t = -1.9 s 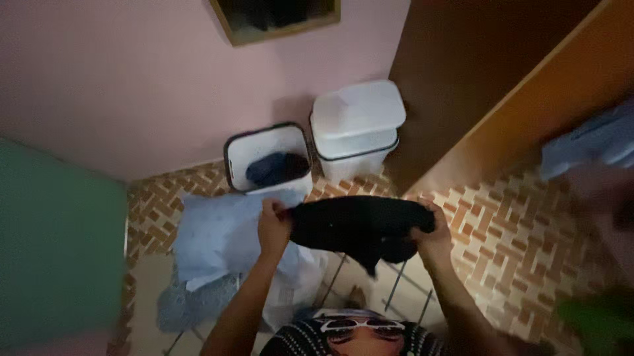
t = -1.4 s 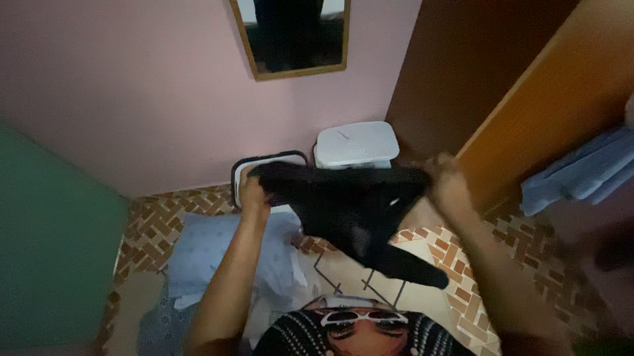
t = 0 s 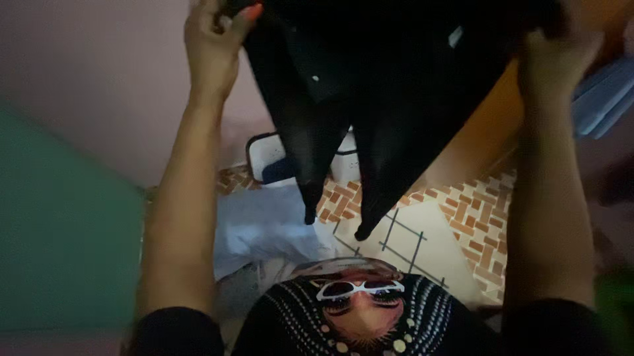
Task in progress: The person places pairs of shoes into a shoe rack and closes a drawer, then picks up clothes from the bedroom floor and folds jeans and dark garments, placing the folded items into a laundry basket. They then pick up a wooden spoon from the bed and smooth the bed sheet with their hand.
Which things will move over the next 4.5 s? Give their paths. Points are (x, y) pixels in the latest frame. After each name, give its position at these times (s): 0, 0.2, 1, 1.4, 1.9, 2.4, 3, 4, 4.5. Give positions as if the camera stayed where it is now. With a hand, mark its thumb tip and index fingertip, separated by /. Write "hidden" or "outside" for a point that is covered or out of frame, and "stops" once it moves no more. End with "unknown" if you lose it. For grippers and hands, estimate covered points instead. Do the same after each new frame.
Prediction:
black leggings: (371, 69) (392, 102) (439, 130) (459, 75) (396, 116) (374, 133) (408, 166) (390, 238) (380, 216)
left hand: (255, 15)/outside (272, 10)/(272, 9) (479, 28)/(456, 9) outside outside unknown
right hand: (521, 26)/(531, 3) (573, 44)/(576, 26) (468, 77)/(474, 48) (513, 107)/(514, 105) (441, 159)/(437, 145) (445, 150)/(431, 149) (450, 111)/(436, 111) (411, 212)/(407, 192) (423, 184)/(414, 183)

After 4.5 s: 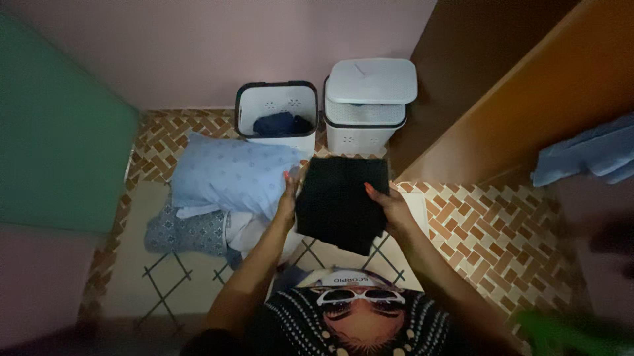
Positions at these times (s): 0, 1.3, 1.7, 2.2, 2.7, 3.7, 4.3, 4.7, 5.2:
black leggings: (340, 203) (303, 180) (308, 145) (287, 114) (287, 114) (287, 114) hidden hidden hidden
white perforated basket lid: (372, 81) (372, 81) (372, 81) (372, 81) (372, 81) (360, 89) (271, 116) (263, 110) (287, 119)
small pink packet: (360, 70) (360, 70) (360, 70) (360, 70) (369, 71) (358, 137) (359, 111) (351, 109) (351, 109)
left hand: (286, 175)/(308, 172) (232, 162)/(235, 162) (249, 146)/(247, 150) (273, 136)/(276, 138) (301, 129)/(303, 136) (315, 95)/(318, 104) (234, 138)/(237, 146) (233, 129)/(234, 141) (247, 113)/(243, 118)
right hand: (371, 190)/(366, 185) (312, 157)/(305, 166) (317, 117)/(318, 123) (312, 113)/(311, 112) (370, 73)/(374, 68) (354, 142)/(356, 138) (363, 124)/(362, 119) (333, 120)/(338, 119) (315, 120)/(329, 118)

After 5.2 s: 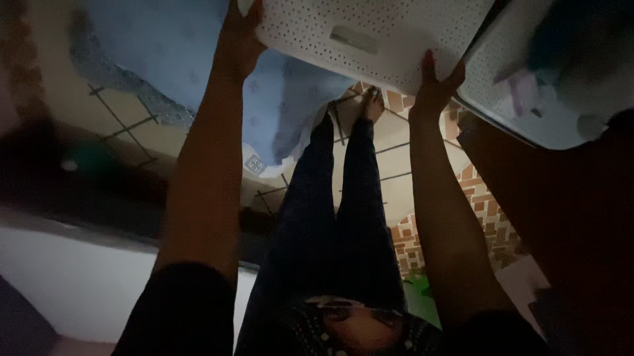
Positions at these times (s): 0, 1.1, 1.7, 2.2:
left hand: (263, 13)/outside (266, 2)/outside (284, 14)/outside (287, 15)/outside
right hand: (428, 56)/(462, 54) (396, 58)/(446, 43) (368, 80)/(414, 34) (367, 67)/(417, 30)

